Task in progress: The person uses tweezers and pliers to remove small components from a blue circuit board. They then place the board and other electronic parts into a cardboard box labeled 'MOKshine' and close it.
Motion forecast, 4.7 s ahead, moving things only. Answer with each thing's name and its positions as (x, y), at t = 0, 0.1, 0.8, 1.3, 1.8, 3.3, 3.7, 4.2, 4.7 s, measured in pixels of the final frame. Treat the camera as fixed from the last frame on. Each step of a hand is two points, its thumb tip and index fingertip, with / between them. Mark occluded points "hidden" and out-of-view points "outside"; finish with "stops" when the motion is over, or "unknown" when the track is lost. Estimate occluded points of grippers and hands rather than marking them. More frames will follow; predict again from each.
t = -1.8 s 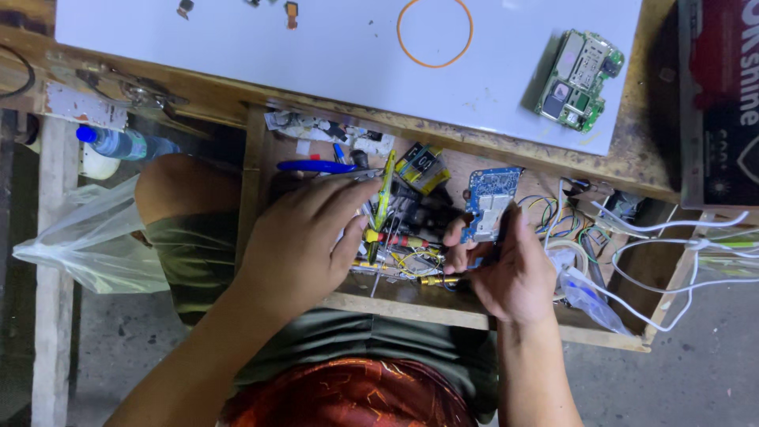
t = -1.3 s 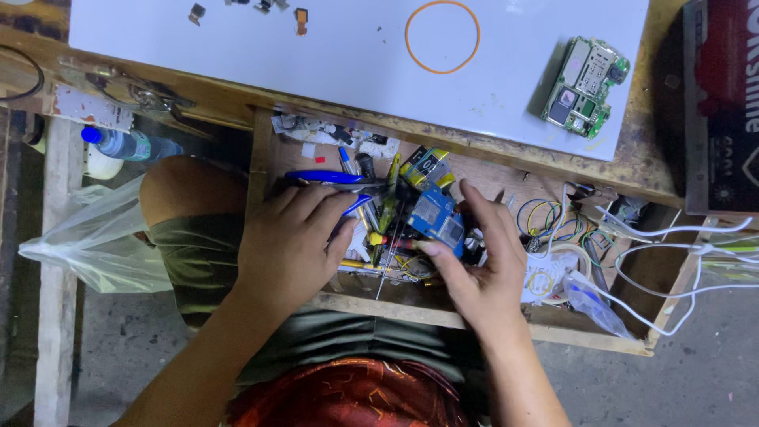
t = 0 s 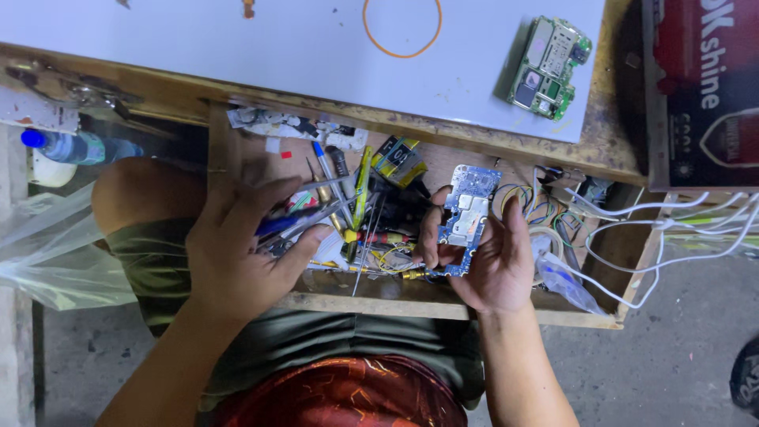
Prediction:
blue circuit board: (466, 217) (466, 219) (483, 226) (452, 264) (408, 277) (402, 261) stops
blue-handled cutting pliers: (288, 225) (281, 238) (252, 262) (329, 237) (330, 223) (322, 256) stops
left hand: (318, 229)/(289, 187) (316, 234)/(303, 200) (309, 248)/(292, 246) (381, 263)/(375, 248) (346, 239)/(329, 191) (350, 287)/(319, 289) (349, 285)/(320, 281) (351, 291)/(328, 284) (349, 284)/(323, 280)
right hand: (521, 201)/(438, 196) (523, 201)/(438, 198) (508, 218)/(462, 193) (539, 301)/(462, 238) (426, 266)/(400, 242) (420, 257)/(403, 231) stops

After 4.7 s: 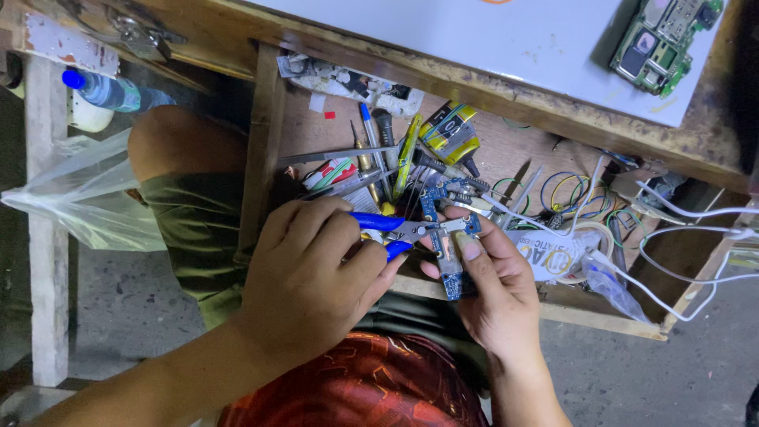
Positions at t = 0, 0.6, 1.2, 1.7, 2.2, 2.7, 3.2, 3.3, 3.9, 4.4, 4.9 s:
blue circuit board: (447, 244) (446, 244) (446, 246) (445, 247) (440, 244) (469, 245) (468, 244) (467, 246) (460, 244) (448, 240) (473, 251)
blue-handled cutting pliers: (384, 231) (384, 233) (385, 239) (380, 242) (379, 249) (399, 238) (401, 237) (400, 238) (394, 242) (391, 245) (408, 250)
left hand: (397, 267)/(370, 260) (396, 268)/(372, 261) (394, 276)/(369, 270) (386, 280)/(361, 274) (380, 288)/(364, 287) (390, 286)/(372, 274) (393, 281)/(379, 266) (391, 279)/(380, 265) (390, 282)/(368, 280) (388, 289)/(367, 285) (401, 288)/(367, 291)
right hand: (470, 243)/(452, 213) (466, 243)/(450, 214) (467, 243)/(450, 214) (439, 253)/(423, 239) (425, 258)/(417, 248) (465, 255)/(446, 240) (463, 258)/(446, 242) (462, 258)/(445, 242) (453, 252)/(437, 241) (442, 260)/(438, 245) (477, 256)/(454, 250)

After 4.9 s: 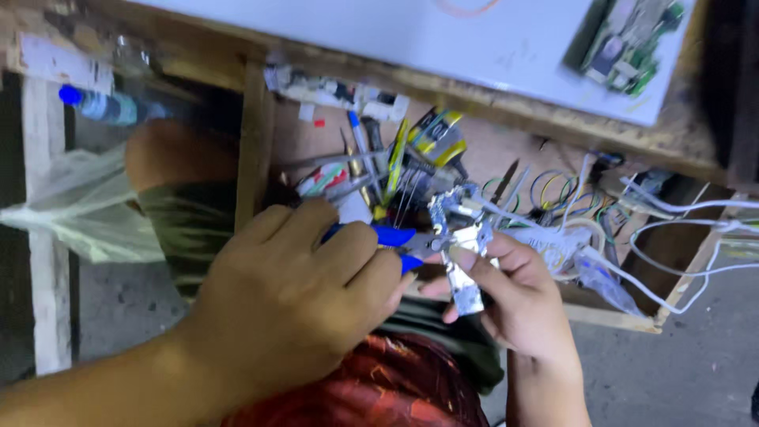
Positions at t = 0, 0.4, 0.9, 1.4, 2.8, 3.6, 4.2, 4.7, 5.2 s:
blue circuit board: (463, 249) (460, 249) (459, 251) (456, 249) (403, 257) (451, 243) (458, 239) stops
blue-handled cutting pliers: (395, 246) (389, 248) (388, 247) (387, 246) (365, 271) (363, 207) (392, 241) (386, 249) (385, 249)
left hand: (389, 281)/(357, 284) (382, 286)/(362, 284) (379, 286)/(362, 280) (380, 285)/(360, 281) (374, 286)/(337, 278) (387, 230)/(369, 223) (409, 262)/(392, 249) (399, 280)/(375, 260) (399, 279)/(377, 260)
right hand: (466, 254)/(445, 249) (463, 255)/(444, 246) (460, 259)/(439, 242) (454, 260)/(436, 247) (423, 287)/(410, 240) (460, 253)/(466, 234) (472, 230)/(467, 232) (474, 227)/(464, 225) (471, 225)/(463, 226)

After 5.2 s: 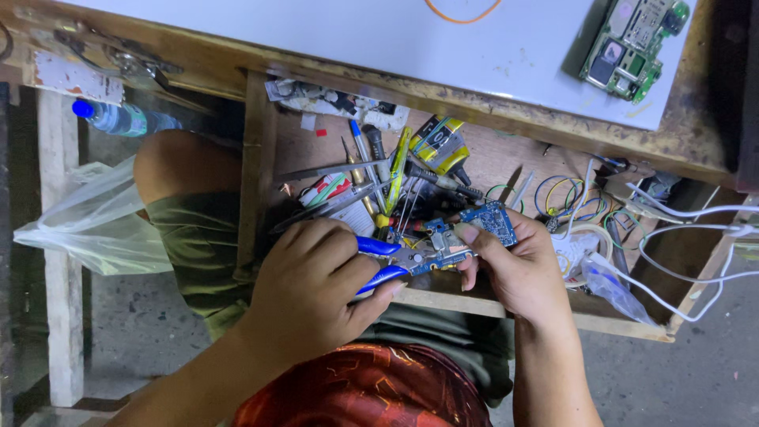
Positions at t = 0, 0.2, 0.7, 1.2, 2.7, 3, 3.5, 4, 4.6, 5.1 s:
blue circuit board: (457, 241) (459, 241) (455, 240) (459, 238) (468, 236) (469, 235) (476, 232) (476, 234) (478, 224) (469, 225)
blue-handled cutting pliers: (381, 260) (382, 260) (382, 256) (388, 257) (388, 262) (383, 257) (376, 246) (394, 246) stops
left hand: (396, 290)/(373, 271) (397, 291)/(377, 269) (396, 286)/(374, 269) (399, 287)/(370, 281) (402, 293)/(374, 278) (401, 280)/(374, 267) (400, 269)/(369, 259) (425, 258)/(405, 243) (405, 275)/(380, 262) (411, 274)/(392, 257)
right hand: (470, 231)/(462, 233) (469, 232)/(462, 233) (469, 231)/(460, 229) (469, 231)/(458, 223) (483, 217)/(459, 219) (485, 217)/(460, 217) (506, 217)/(467, 208) (485, 229)/(459, 216) (493, 214)/(470, 201) (481, 219)/(458, 206)

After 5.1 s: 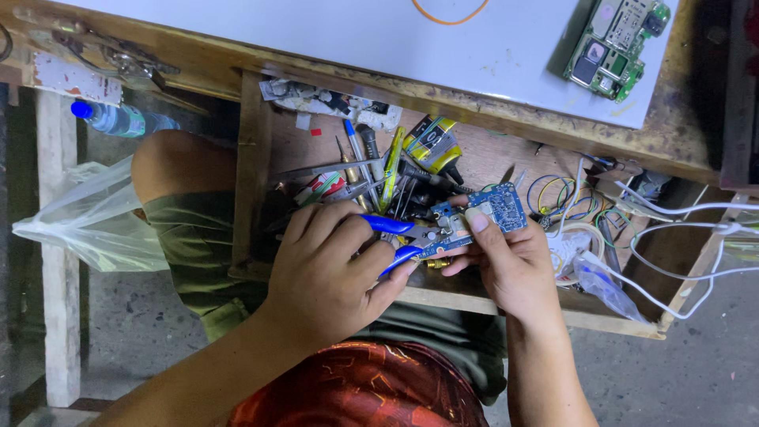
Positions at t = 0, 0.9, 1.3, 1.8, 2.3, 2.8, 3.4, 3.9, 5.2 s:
blue circuit board: (466, 223) (474, 236) (484, 228) (487, 227) (488, 225) (496, 221) (508, 215) (500, 214) (497, 218)
blue-handled cutting pliers: (394, 238) (336, 213) (345, 208) (345, 209) (346, 210) (344, 211) (327, 211) (329, 217) (339, 223)
left hand: (408, 271)/(389, 254) (347, 224)/(319, 232) (362, 229)/(337, 215) (362, 231)/(341, 214) (364, 230)/(346, 215) (364, 228)/(341, 217) (323, 222)/(314, 214) (333, 232)/(316, 205) (357, 229)/(331, 215)
right hand: (478, 217)/(456, 204) (487, 225)/(460, 217) (508, 221)/(479, 206) (511, 222)/(481, 206) (508, 222)/(482, 207) (521, 215)/(494, 202) (543, 212)/(505, 192) (548, 210)/(494, 191) (573, 215)/(525, 181)

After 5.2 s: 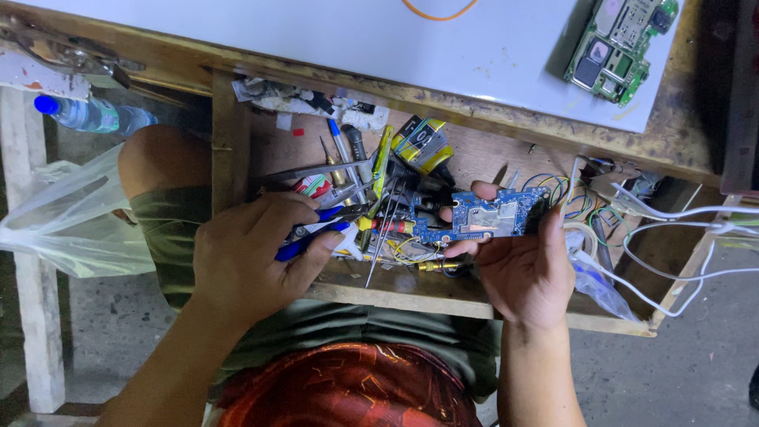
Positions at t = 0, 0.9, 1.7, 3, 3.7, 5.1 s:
right hand: (565, 214)/(515, 178) (569, 217)/(517, 177) (587, 222)/(519, 176) (593, 223)/(510, 177) (597, 223)/(509, 176) (587, 226)/(514, 178)

